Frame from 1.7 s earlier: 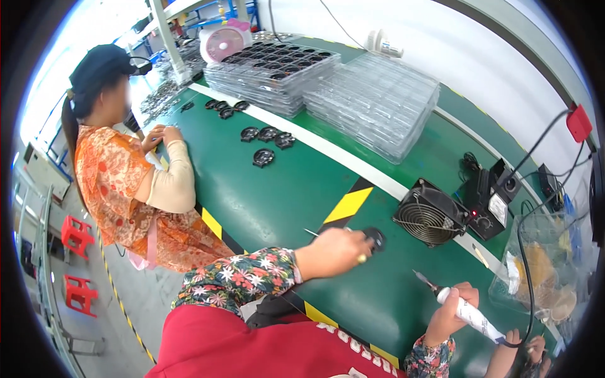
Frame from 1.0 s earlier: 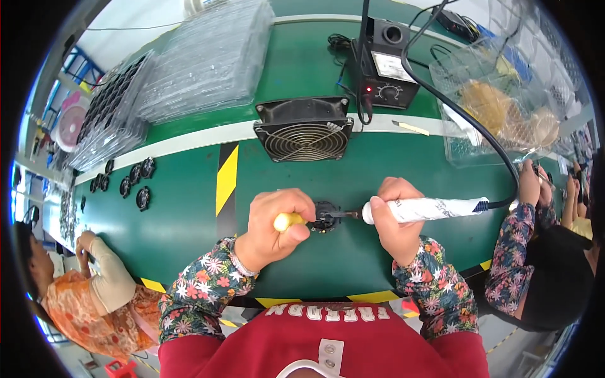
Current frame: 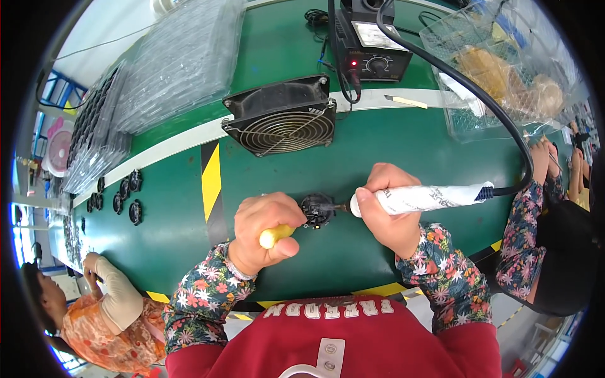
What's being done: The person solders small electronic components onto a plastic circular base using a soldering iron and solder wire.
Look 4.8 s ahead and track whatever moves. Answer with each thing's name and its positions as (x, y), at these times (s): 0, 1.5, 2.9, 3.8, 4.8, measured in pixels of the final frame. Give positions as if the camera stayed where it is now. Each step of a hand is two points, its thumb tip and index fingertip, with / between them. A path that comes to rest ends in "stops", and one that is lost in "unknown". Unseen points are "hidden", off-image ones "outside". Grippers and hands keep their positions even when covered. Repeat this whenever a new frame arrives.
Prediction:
yellow-handled pick tool: (274, 235) (271, 237) (278, 235) (282, 225) (286, 222)
black round plastic base: (317, 210) (327, 199) (330, 203) (304, 213) (294, 221)
left hand: (311, 252)/(298, 223) (303, 229)/(296, 222) (316, 230)/(303, 224) (325, 218)/(304, 218) (328, 212)/(303, 216)

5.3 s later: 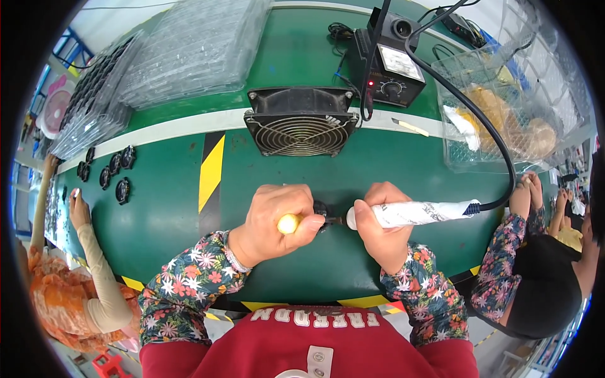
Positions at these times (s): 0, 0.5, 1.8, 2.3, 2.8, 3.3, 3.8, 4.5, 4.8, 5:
white-wrapped soldering iron: (401, 214) (400, 220) (438, 201) (427, 202) (415, 197) (418, 195) (413, 191) stops
yellow-handled pick tool: (288, 224) (289, 224) (352, 256) (352, 260) (351, 261) (350, 260) (351, 260) (357, 256) stops
black round plastic base: (319, 215) (321, 220) hidden (498, 246) hidden hidden hidden hidden hidden hidden
left hand: (328, 218)/(306, 221) (327, 218)/(307, 220) (369, 258)/(387, 237) (367, 269)/(369, 258) (364, 269)/(372, 257) (363, 268)/(372, 258) (363, 267)/(374, 255) (371, 266)/(370, 259) stops
right hand: (356, 205)/(372, 217) (354, 209)/(373, 220) (417, 179)/(423, 190) (410, 185)/(415, 191) (402, 181)/(406, 190) (406, 178)/(407, 188) (399, 174)/(404, 184) (408, 170)/(408, 180) stops

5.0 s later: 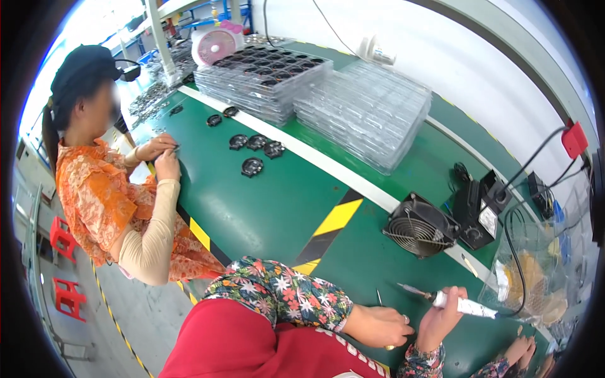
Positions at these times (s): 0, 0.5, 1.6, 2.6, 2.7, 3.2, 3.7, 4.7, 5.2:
white-wrapped soldering iron: (458, 304) (460, 305) (462, 305) (458, 302) (456, 303) (453, 316) (445, 313) (444, 305) (443, 307)
yellow-handled pick tool: (387, 331) (390, 333) (341, 250) (348, 284) (356, 290) (389, 277) (383, 280) (379, 283) (378, 283)
black round plastic base: (252, 167) (252, 167) (252, 167) (378, 275) (387, 282) (420, 289) (415, 285) stops
left hand: (394, 344)/(398, 339) (395, 345)/(397, 338) (344, 253)/(347, 249) (359, 285)/(368, 278) (369, 293)/(379, 285) (407, 297)/(395, 282) (399, 302)/(388, 284) (402, 294)/(386, 286) (401, 294)/(385, 287)
right hand: (461, 290)/(457, 297) (468, 290)/(459, 295) (469, 290)/(461, 295) (449, 286)/(445, 296) (448, 287)/(446, 297) (438, 297)/(441, 306) (428, 292)/(431, 303) (426, 286)/(430, 298) (424, 285)/(428, 300)

